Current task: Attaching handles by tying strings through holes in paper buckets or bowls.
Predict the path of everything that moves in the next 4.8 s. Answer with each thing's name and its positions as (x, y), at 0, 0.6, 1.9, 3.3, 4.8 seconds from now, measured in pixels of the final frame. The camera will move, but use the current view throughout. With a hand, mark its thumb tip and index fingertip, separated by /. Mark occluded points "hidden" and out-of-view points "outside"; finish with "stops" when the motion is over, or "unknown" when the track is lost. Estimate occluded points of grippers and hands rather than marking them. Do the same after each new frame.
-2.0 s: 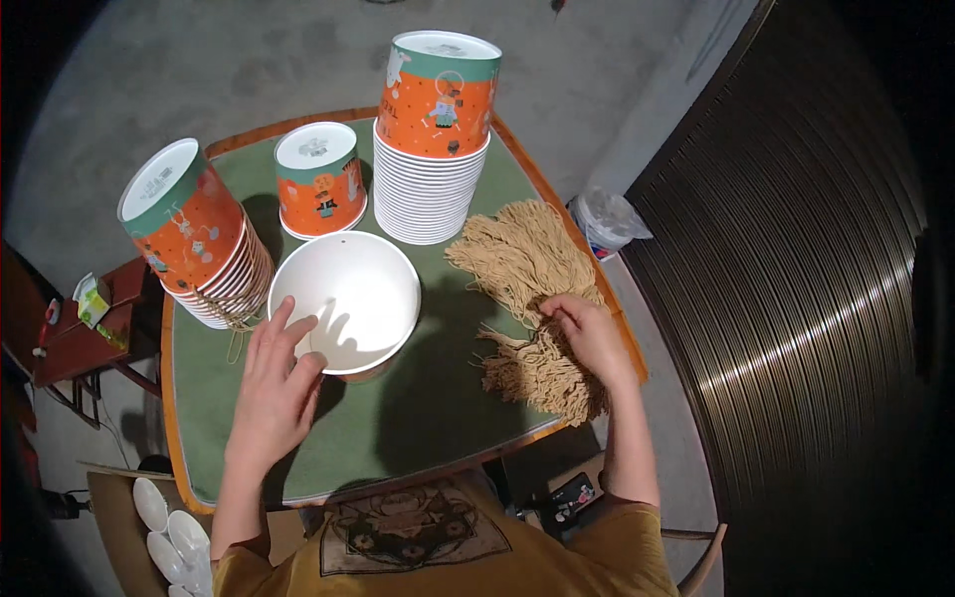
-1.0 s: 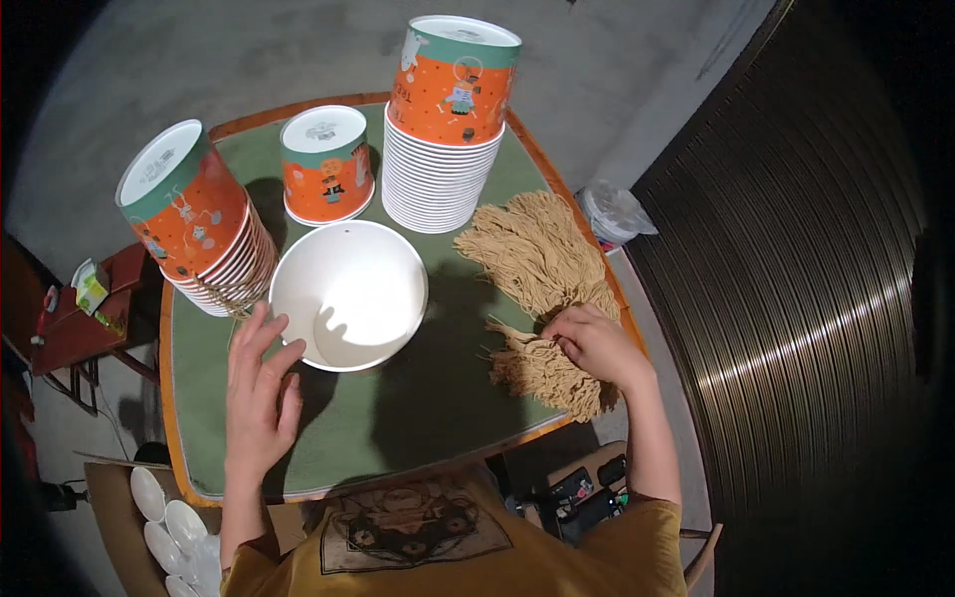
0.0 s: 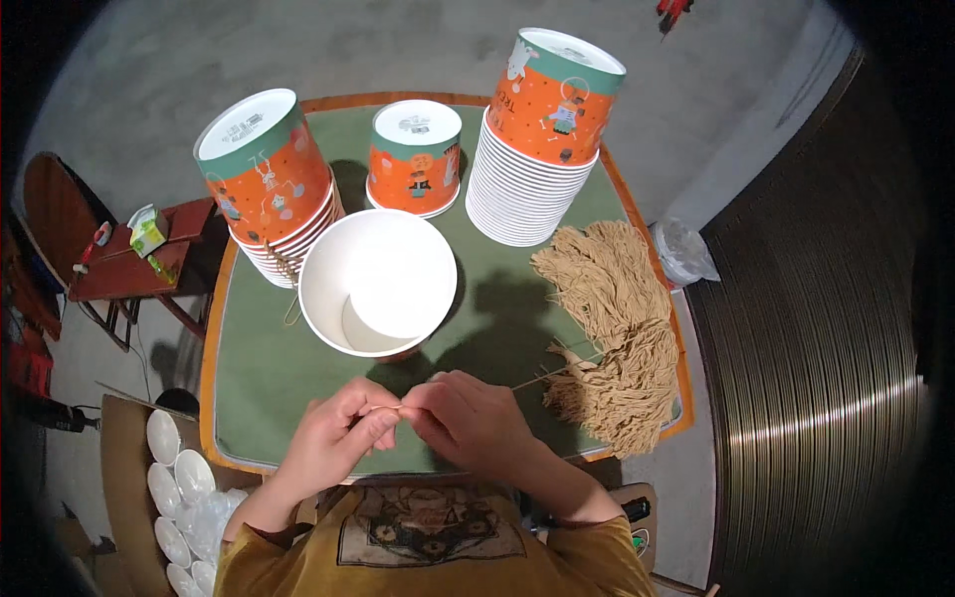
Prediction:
piece of tan twine: (525, 384) (538, 368) (530, 366) stops
left hand: (393, 418)/(393, 414) (405, 349)/(419, 310) (418, 352)/(429, 332) (440, 356)/(443, 343) (434, 350)/(446, 338)
right hand: (407, 418)/(417, 404) (456, 349)/(471, 341) (438, 354)/(450, 342) (448, 358)/(461, 345) (462, 353)/(469, 345)

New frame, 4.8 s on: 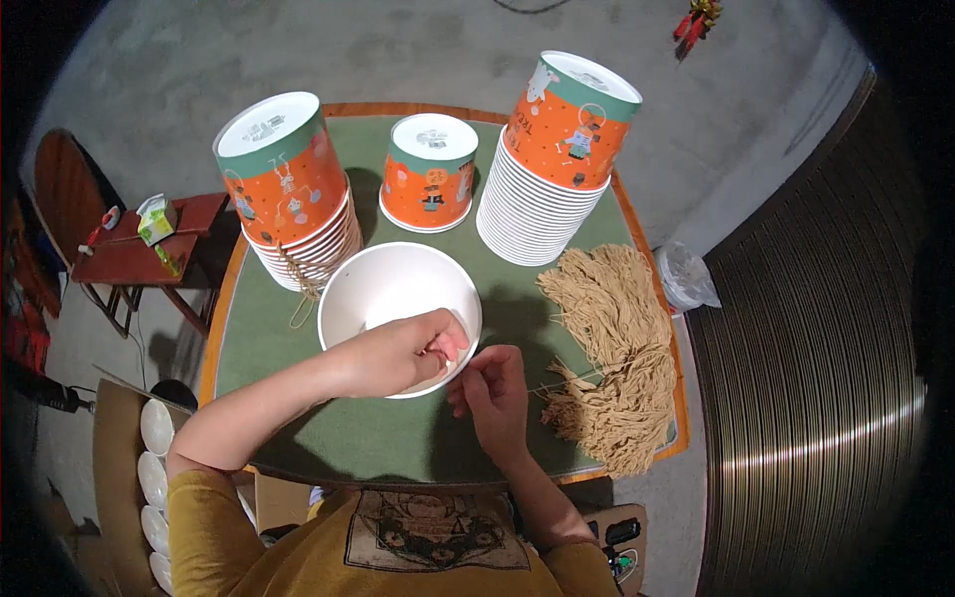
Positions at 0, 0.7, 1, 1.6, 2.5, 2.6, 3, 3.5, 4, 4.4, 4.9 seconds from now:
piece of tan twine: (534, 391) (535, 391) (455, 342) (545, 380) (509, 394) (508, 392) (502, 340) (491, 350) (481, 362) (486, 367) (480, 373)
left hand: (443, 362)/(455, 351) (436, 356)/(428, 349) (428, 334)/(428, 329) (458, 357)/(465, 340) (472, 364)/(473, 371) (473, 363)/(474, 371) (474, 357)/(473, 367) (461, 354)/(470, 349) (458, 361)/(470, 339) (456, 365)/(477, 340) (453, 360)/(451, 351)
right hand: (469, 368)/(477, 360) (474, 363)/(484, 351) (471, 354)/(478, 341) (471, 340)/(465, 336) (496, 318)/(499, 315) (500, 319)/(502, 314) (491, 365)/(504, 350) (462, 382)/(471, 369) (467, 369)/(484, 354) (467, 364)/(480, 359) (463, 369)/(477, 361)

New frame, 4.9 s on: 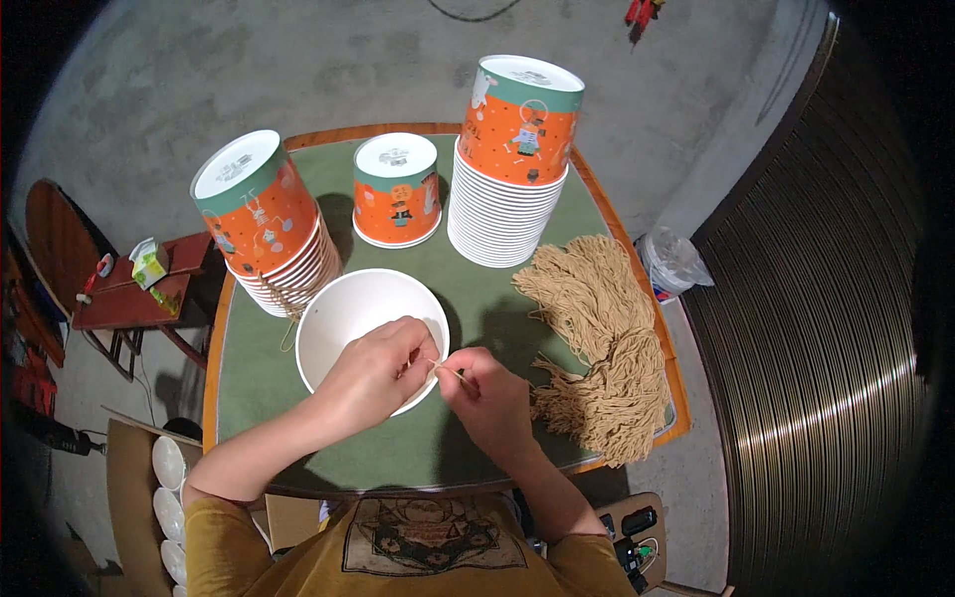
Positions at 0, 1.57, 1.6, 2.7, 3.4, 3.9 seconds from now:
left hand: (428, 364)/(424, 356) (441, 370)/(439, 347) (441, 370)/(440, 347) (433, 366)/(429, 363) (434, 370)/(435, 360) (441, 388)/(441, 379)
right hand: (439, 372)/(452, 363) (449, 370)/(464, 354) (450, 370)/(463, 355) (455, 383)/(461, 367) (450, 393)/(463, 383) (469, 383)/(471, 377)

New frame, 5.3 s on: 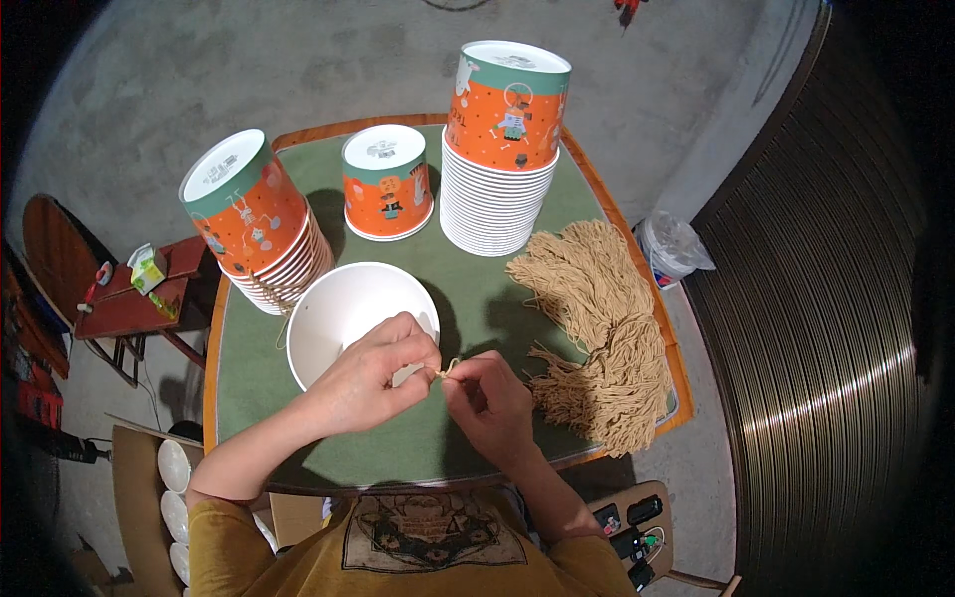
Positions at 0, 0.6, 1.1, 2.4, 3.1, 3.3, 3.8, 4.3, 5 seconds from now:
orange paper bucket with white interior: (361, 319) (360, 319) (359, 320) (361, 314) (346, 329) (346, 329) (347, 319) (348, 315) (340, 314)
piece of tan twine: (449, 369) (444, 380) (439, 377) (436, 397) (441, 443) (444, 445) (437, 459) (437, 458) (443, 439)
left hand: (423, 380)/(427, 373) (423, 374)/(423, 366) (422, 374)/(420, 366) (395, 397)/(403, 377) (351, 421)/(363, 415) (374, 426)/(390, 429) (355, 395)/(366, 397) (341, 388)/(357, 390) (418, 398)/(391, 335)
right hand: (447, 381)/(456, 375) (442, 390)/(461, 365) (438, 383)/(450, 373) (451, 404)/(460, 381) (397, 458)/(388, 463) (392, 466)/(387, 467) (384, 480)/(382, 478) (379, 479)/(378, 474) (499, 462)/(490, 445)

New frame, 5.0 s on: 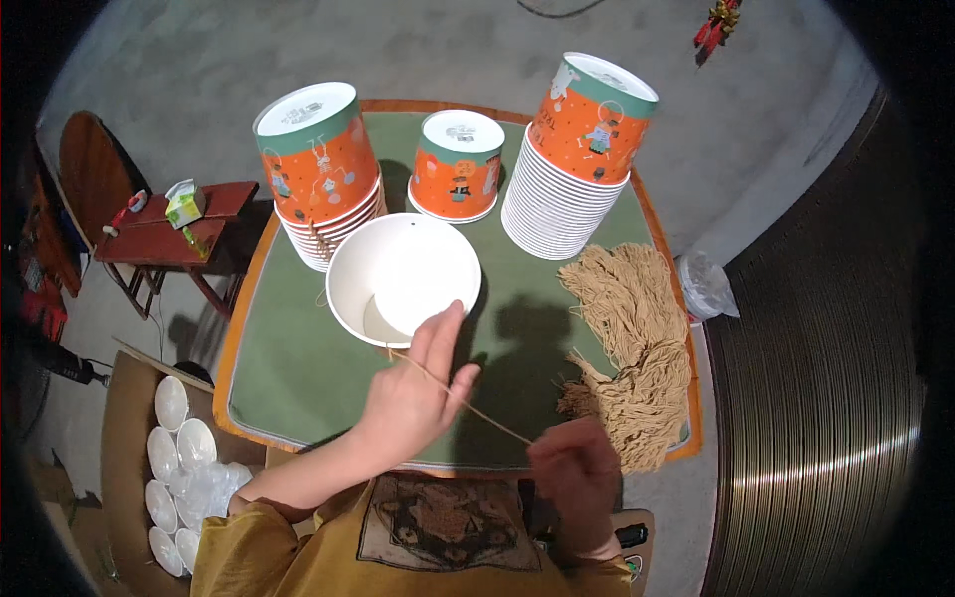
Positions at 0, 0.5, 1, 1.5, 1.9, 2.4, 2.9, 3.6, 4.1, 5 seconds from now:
orange paper bucket with white interior: (403, 281) (423, 318) (425, 301) stops
piece of tan twine: (492, 421) (518, 302) (497, 300) (494, 303) (495, 305) (486, 306) (484, 307) (487, 340) (419, 290) (424, 294)
left hand: (463, 378)/(453, 311) (371, 301)/(353, 308) (488, 394)/(488, 362) (474, 351)/(473, 343) (477, 364)/(475, 350) (453, 385)/(449, 359) (458, 367)/(464, 347) (468, 322)/(464, 330) (482, 345)/(484, 351) (490, 344)/(491, 351)
right hand: (543, 451)/(536, 434) (630, 308)/(619, 298) (571, 286)/(566, 273) (533, 339)/(542, 318) (502, 373)/(508, 371) (475, 386)/(490, 381) (465, 378)/(483, 371) (520, 360)/(529, 352) (504, 337)/(499, 329) (494, 365)/(508, 359)

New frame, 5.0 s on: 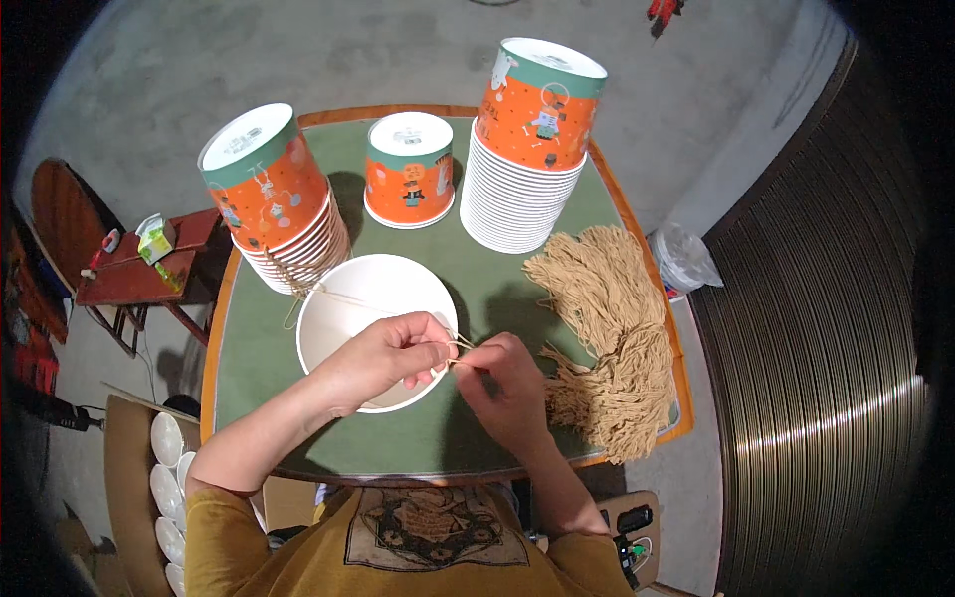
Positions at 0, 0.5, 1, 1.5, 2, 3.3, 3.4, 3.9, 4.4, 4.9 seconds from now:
piece of tan twine: (376, 309) (371, 311) (374, 319) (369, 323) (382, 330) (379, 329) stops
left hand: (448, 352)/(450, 359) (442, 357)/(450, 353) (438, 361)/(442, 344) (442, 372)/(445, 350) (431, 381)/(439, 359) (432, 373)/(428, 364) (432, 372)/(427, 362) (435, 373)/(448, 340) (441, 374)/(466, 328) (440, 373)/(465, 323)
right hand: (457, 372)/(470, 364) (445, 384)/(442, 376) (455, 372)/(464, 355) (450, 372)/(465, 362) (452, 374)/(462, 365) (444, 373)/(457, 371) (444, 374)/(457, 372) (453, 370)/(461, 369) (461, 363)/(462, 361) (461, 364)/(466, 362)

